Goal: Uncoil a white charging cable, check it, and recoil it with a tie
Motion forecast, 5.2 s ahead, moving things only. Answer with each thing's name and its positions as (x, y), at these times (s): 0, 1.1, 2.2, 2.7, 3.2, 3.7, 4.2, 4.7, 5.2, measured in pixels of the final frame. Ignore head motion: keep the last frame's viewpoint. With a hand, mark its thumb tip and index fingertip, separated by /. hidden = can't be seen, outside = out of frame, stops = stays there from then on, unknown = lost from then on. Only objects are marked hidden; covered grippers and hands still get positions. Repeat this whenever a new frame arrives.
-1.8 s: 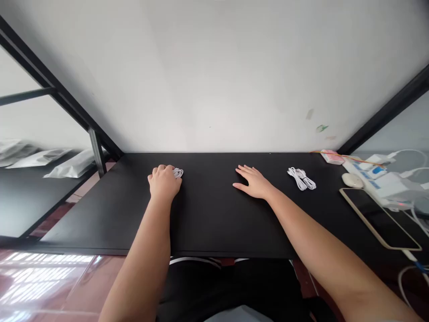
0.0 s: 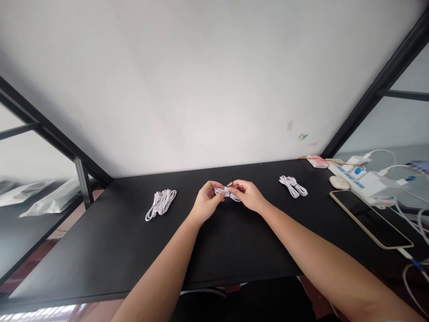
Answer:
white charging cable: (227, 193) (227, 198) (227, 199) (226, 200) (226, 199) (226, 202) (225, 201) (228, 201) (229, 201)
left hand: (226, 192)/(222, 188) (229, 195)/(229, 195) (227, 194)/(227, 197) stops
right hand: (228, 189)/(227, 189) (229, 190)/(230, 191) (230, 190)/(229, 188) (228, 195)/(227, 195) (230, 194)/(229, 198) (233, 197)/(232, 199) (231, 195)/(230, 198) (229, 191)/(229, 190) (231, 191)/(230, 195)

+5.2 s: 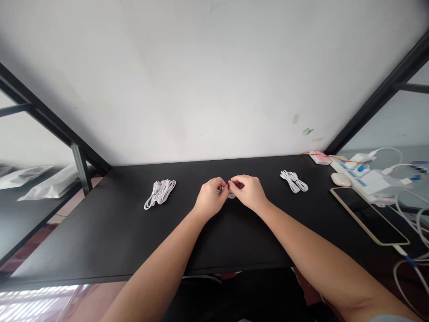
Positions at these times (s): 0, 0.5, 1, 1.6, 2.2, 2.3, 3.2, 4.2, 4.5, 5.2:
left hand: (226, 186)/(225, 191) (225, 185)/(224, 190) (225, 186)/(225, 191) (226, 186)/(225, 191) (225, 183)/(226, 188) (226, 184)/(227, 187) (229, 187)/(229, 188) (230, 185)/(228, 186) (233, 189)/(234, 188) (228, 184)/(228, 184)

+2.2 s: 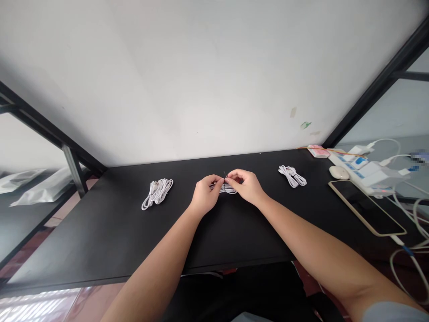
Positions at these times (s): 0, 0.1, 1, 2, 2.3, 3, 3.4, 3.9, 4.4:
white charging cable: (225, 189) (225, 189) (225, 189) (226, 187) (228, 192) (224, 186) (219, 181) (210, 174) (212, 182)
left hand: (223, 180)/(224, 185) (224, 181)/(224, 184) (227, 184)/(226, 185) (227, 182)/(226, 183) (231, 187)/(232, 185) (226, 181)/(226, 181) (218, 175)/(218, 174) (206, 167)/(206, 169) (213, 173)/(210, 174)
right hand: (227, 180)/(227, 179) (226, 180)/(227, 180) (229, 183)/(228, 183) (229, 176)/(233, 178) (227, 180)/(227, 182) (228, 176)/(227, 180) (227, 177)/(226, 183) (227, 180)/(229, 185) (240, 171)/(237, 170)

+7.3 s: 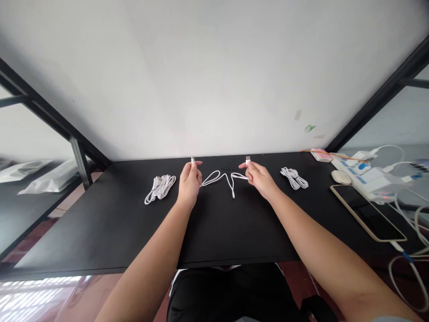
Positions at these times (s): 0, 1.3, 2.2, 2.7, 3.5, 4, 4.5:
left hand: (196, 162)/(201, 165) (217, 171)/(214, 172) stops
right hand: (248, 161)/(241, 168) (238, 170)/(235, 174) (243, 169)/(242, 163) (245, 166)/(241, 167) (242, 169)/(243, 163) (248, 165)/(241, 165) (242, 169)/(242, 166)

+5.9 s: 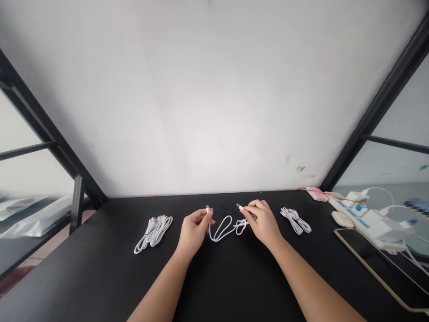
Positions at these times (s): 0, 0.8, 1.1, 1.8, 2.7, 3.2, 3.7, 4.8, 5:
white charging cable: (228, 226) (229, 230) (229, 230) (233, 222) (232, 224) (231, 222) (233, 224) (241, 223) (240, 224)
left hand: (213, 211)/(214, 212) (216, 212)/(218, 213) (216, 212)/(219, 213) (218, 218)/(222, 214) (219, 220)/(222, 217) (214, 217)/(219, 216) (205, 212)/(211, 207) (216, 243)/(206, 245) (213, 226)/(203, 237)
right hand: (244, 209)/(242, 211) (240, 208)/(237, 215) (241, 208)/(237, 215) (240, 212)/(236, 211) (238, 214)/(236, 213) (241, 211)/(238, 209) (249, 208)/(241, 207) (263, 203)/(257, 207) (260, 205)/(255, 210)

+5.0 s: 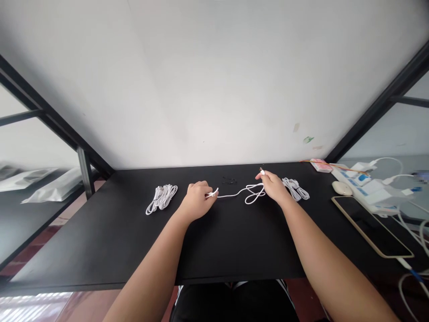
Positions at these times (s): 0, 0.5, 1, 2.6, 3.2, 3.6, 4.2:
white charging cable: (241, 191) (230, 192) (225, 202) (213, 182) (227, 182) (236, 186) (227, 189)
left hand: (216, 193)/(207, 202) (211, 178)/(196, 191) (212, 180)/(203, 180) (179, 170)/(183, 186) (219, 186)/(213, 181) (223, 194)/(218, 195) (223, 197)/(217, 195)
right hand: (262, 175)/(257, 180) (249, 180)/(245, 189) (240, 216)/(239, 206) (245, 177)/(240, 188) (254, 171)/(250, 183) (262, 170)/(255, 179) (238, 183)/(236, 190)

